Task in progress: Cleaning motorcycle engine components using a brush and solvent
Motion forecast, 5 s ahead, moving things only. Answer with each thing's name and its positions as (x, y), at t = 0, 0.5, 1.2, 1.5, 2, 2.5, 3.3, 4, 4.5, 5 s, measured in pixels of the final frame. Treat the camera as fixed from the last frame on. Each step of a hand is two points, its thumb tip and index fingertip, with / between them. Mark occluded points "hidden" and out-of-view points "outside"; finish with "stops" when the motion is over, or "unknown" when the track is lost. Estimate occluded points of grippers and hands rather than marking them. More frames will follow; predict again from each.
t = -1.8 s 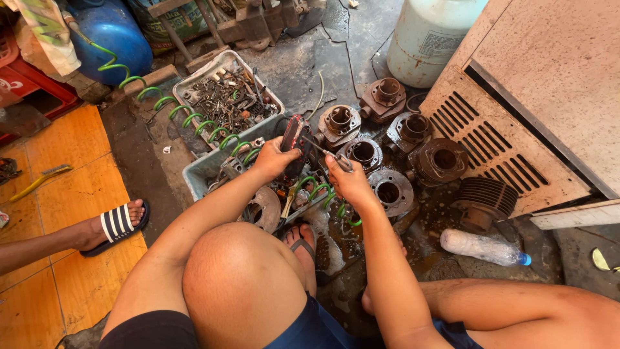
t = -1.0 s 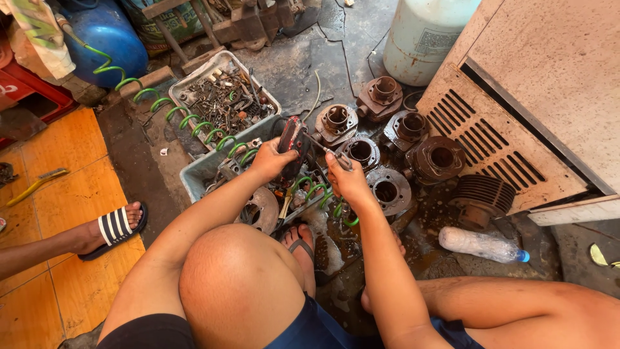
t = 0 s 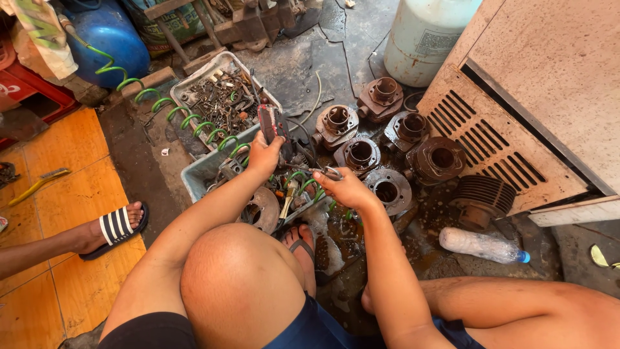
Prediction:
dark metal engine cover with red edge: (274, 131) (269, 130) (267, 133) (267, 131) (271, 130) (270, 130) (273, 130) (273, 133) (257, 123) (258, 125)
left hand: (285, 138)/(279, 138) (277, 135)/(270, 136) (275, 134)/(266, 138) (275, 134)/(268, 138) (277, 136)/(269, 138) (287, 138)/(272, 135) (288, 137)/(275, 134) (280, 130)/(273, 128) (262, 112)/(254, 117) (266, 114)/(259, 118)
right hand: (316, 172)/(325, 187) (312, 174)/(322, 189) (313, 177)/(322, 191) (314, 171)/(321, 185) (311, 173)/(319, 188) (316, 171)/(322, 186) (317, 172)/(326, 188) (325, 162)/(329, 179) (322, 166)/(328, 180) (312, 168)/(319, 184)

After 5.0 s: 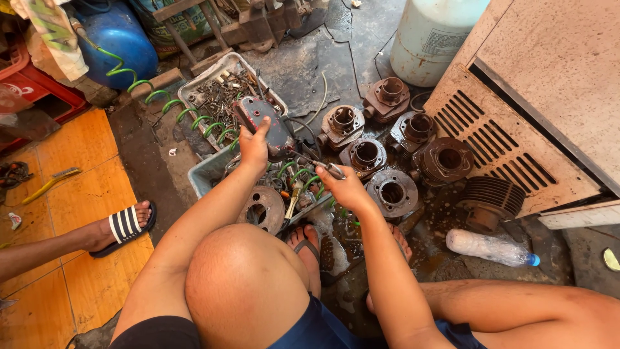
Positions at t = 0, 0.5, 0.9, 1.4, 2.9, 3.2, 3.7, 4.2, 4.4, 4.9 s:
dark metal engine cover with red edge: (264, 126) (285, 141) (290, 146) (294, 153) stops
air blow gun with green coiled hose: (332, 171) (351, 163) (352, 163) (356, 162) (329, 172) (322, 174) (319, 179) (320, 178) (321, 177) (327, 175)
left hand: (272, 115)/(265, 119) (285, 133)/(282, 130) (290, 133)/(291, 136) (298, 147)/(294, 152) (285, 168)/(279, 152) (286, 169)/(279, 150) (289, 167)/(285, 144) stops
right hand: (318, 169)/(325, 184) (340, 159)/(342, 176) (339, 158)/(341, 175) (344, 156)/(345, 174) (313, 170)/(318, 186) (308, 173)/(312, 188) (306, 180)/(310, 192) (305, 177)/(311, 192) (307, 177)/(312, 191) (312, 175)/(318, 188)

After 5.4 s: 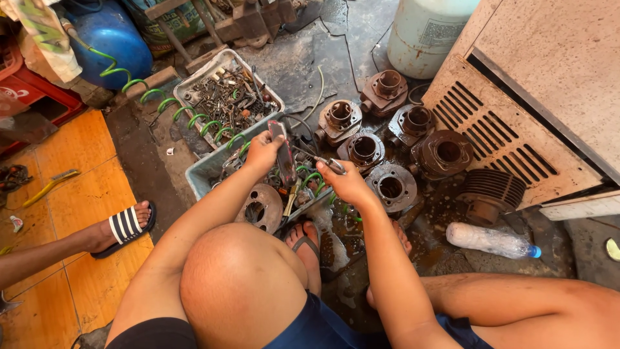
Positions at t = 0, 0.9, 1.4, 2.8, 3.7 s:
dark metal engine cover with red edge: (282, 152) (270, 155) (271, 155) (273, 151) (271, 150)
air blow gun with green coiled hose: (333, 166) (327, 180) (331, 173) (322, 177) (325, 176)
left hand: (285, 137)/(285, 139) (271, 139)/(274, 146) (272, 139)/(274, 145) (255, 128)/(265, 132) (254, 127)/(262, 136)
right hand: (319, 165)/(325, 179) (315, 182)/(327, 196) (315, 176)/(324, 189) (305, 178)/(314, 192) (309, 180)/(319, 194)

